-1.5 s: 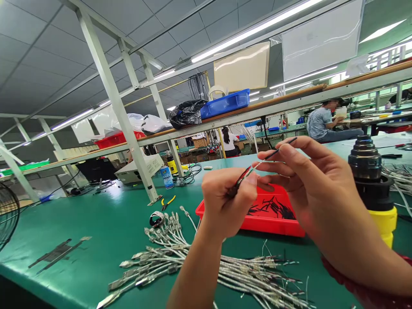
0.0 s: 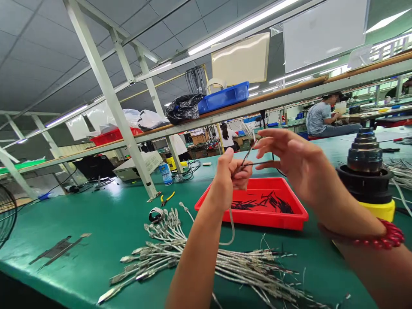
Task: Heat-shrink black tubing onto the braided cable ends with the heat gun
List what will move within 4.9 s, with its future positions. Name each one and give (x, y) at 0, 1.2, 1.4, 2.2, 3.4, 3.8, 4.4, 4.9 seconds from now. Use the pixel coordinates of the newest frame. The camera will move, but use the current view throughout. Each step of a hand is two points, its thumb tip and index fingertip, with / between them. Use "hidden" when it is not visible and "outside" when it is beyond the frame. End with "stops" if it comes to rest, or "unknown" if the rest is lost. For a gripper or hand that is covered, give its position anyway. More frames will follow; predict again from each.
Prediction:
silver braided cable: (232, 228) (196, 224) (228, 225) (233, 221) (230, 227) (229, 226) (228, 230) (220, 234)
black heat-shrink tube: (246, 157) (289, 150) (270, 147) (257, 146) (268, 145) (261, 141) (263, 151) (269, 159)
left hand: (236, 141)/(238, 177) (266, 160)/(264, 162) (257, 154)/(264, 148) (251, 150)/(250, 167) (255, 155)/(252, 169) (251, 151)/(257, 163) (257, 159)/(257, 180) (260, 169)/(250, 193)
right hand: (272, 148)/(257, 143) (266, 157)/(266, 167) (260, 153)/(258, 161) (258, 150)/(260, 148) (257, 152)/(260, 153) (265, 146)/(262, 144) (261, 166)/(262, 165) (267, 178)/(268, 176)

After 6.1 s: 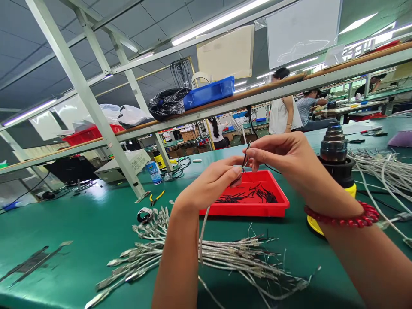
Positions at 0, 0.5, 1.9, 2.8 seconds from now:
silver braided cable: (203, 230) (204, 230) (203, 228) outside
black heat-shrink tube: (247, 154) (246, 154) (236, 143) (231, 140)
left hand: (242, 167)/(253, 173) (243, 166)/(241, 183) (234, 154)/(238, 174) (225, 148)/(241, 150)
right hand: (245, 154)/(245, 155) (244, 156)/(249, 154) (237, 160)/(236, 163) (233, 158)/(233, 159)

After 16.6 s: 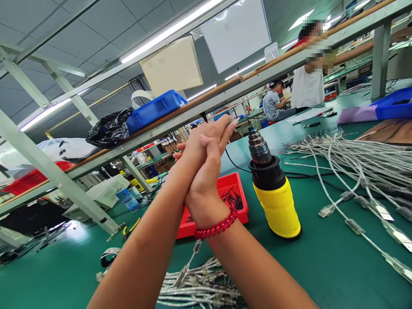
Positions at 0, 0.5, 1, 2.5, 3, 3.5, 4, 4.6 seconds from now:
silver braided cable: (196, 246) (179, 246) (155, 246) (125, 256) (151, 238) (107, 267) outside outside
black heat-shrink tube: hidden hidden hidden (92, 161) (103, 165) (116, 168) (95, 188) (94, 184)

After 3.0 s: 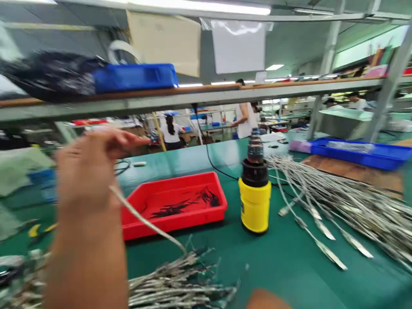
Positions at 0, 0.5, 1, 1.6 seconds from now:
silver braided cable: (148, 223) (101, 252) hidden hidden
black heat-shrink tube: (120, 116) (141, 124) (133, 135) (141, 128)
left hand: (129, 132)/(135, 146) (116, 141)/(118, 176) (90, 149)/(88, 197) (97, 152)/(91, 204)

